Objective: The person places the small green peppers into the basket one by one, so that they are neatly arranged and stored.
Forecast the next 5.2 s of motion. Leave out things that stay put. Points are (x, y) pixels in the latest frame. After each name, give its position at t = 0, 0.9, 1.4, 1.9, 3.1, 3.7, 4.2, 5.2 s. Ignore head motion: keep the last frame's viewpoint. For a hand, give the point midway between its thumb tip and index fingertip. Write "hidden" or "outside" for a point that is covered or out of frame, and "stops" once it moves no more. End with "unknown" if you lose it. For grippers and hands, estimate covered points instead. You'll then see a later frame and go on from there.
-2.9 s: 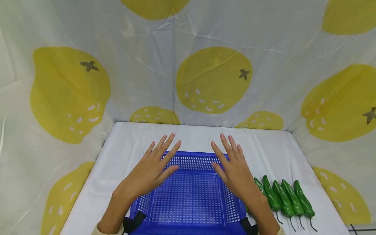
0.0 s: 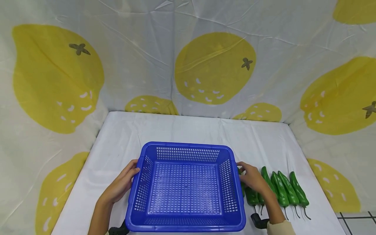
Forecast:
small green pepper: (242, 181) (250, 166) (241, 156) (225, 153) (181, 165) (166, 172) (158, 176) (155, 178)
right hand: (231, 171) (244, 154) (236, 144) (218, 141) (173, 153) (158, 160) (152, 164) (149, 164)

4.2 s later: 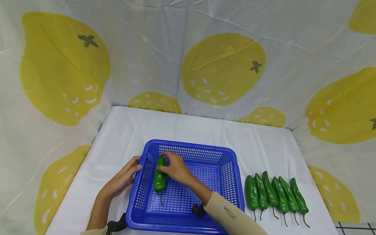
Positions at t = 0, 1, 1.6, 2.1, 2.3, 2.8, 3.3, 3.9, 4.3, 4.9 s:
right hand: (154, 162) (152, 162) (155, 161) (178, 159) (190, 156) (218, 151) (238, 157) (246, 174) (246, 179) (245, 180)

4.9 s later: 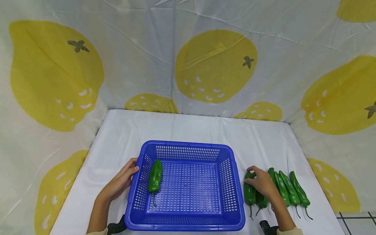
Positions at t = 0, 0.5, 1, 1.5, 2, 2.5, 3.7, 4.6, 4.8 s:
small green pepper: (249, 188) (250, 186) (252, 180) (251, 173) (248, 165) (240, 157) (205, 161) (185, 167) (181, 168)
right hand: (244, 176) (244, 174) (246, 169) (245, 161) (241, 152) (233, 145) (195, 149) (175, 155) (171, 156)

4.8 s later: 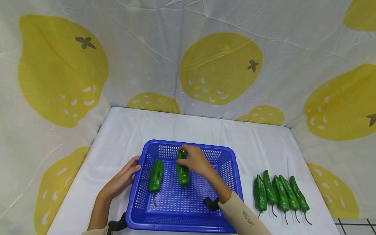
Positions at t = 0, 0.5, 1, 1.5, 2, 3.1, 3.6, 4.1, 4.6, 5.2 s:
small green pepper: (183, 169) (175, 173) (170, 176) stops
right hand: (173, 156) (166, 161) (161, 165) (161, 165) (161, 163) (196, 154) (229, 153) (249, 166) (259, 177) (255, 181)

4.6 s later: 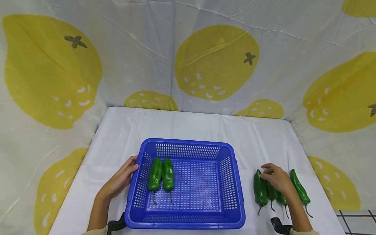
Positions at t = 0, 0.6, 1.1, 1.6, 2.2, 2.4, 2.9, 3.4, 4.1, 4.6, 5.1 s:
small green pepper: (260, 188) (259, 188) (259, 188) (259, 184) (258, 173) (255, 169) (249, 159) (237, 151) (207, 153) (195, 160) (188, 166)
right hand: (259, 172) (254, 177) (255, 176) (256, 172) (255, 161) (252, 157) (245, 146) (233, 138) (201, 141) (188, 149) (180, 154)

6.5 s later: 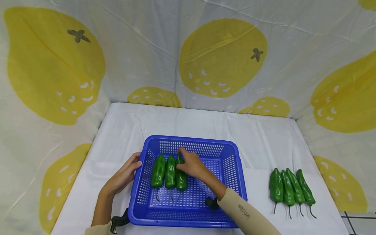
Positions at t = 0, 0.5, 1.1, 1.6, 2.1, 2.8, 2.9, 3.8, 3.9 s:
right hand: (173, 160) (177, 159) (202, 155) (237, 149) (262, 160) (274, 173) stops

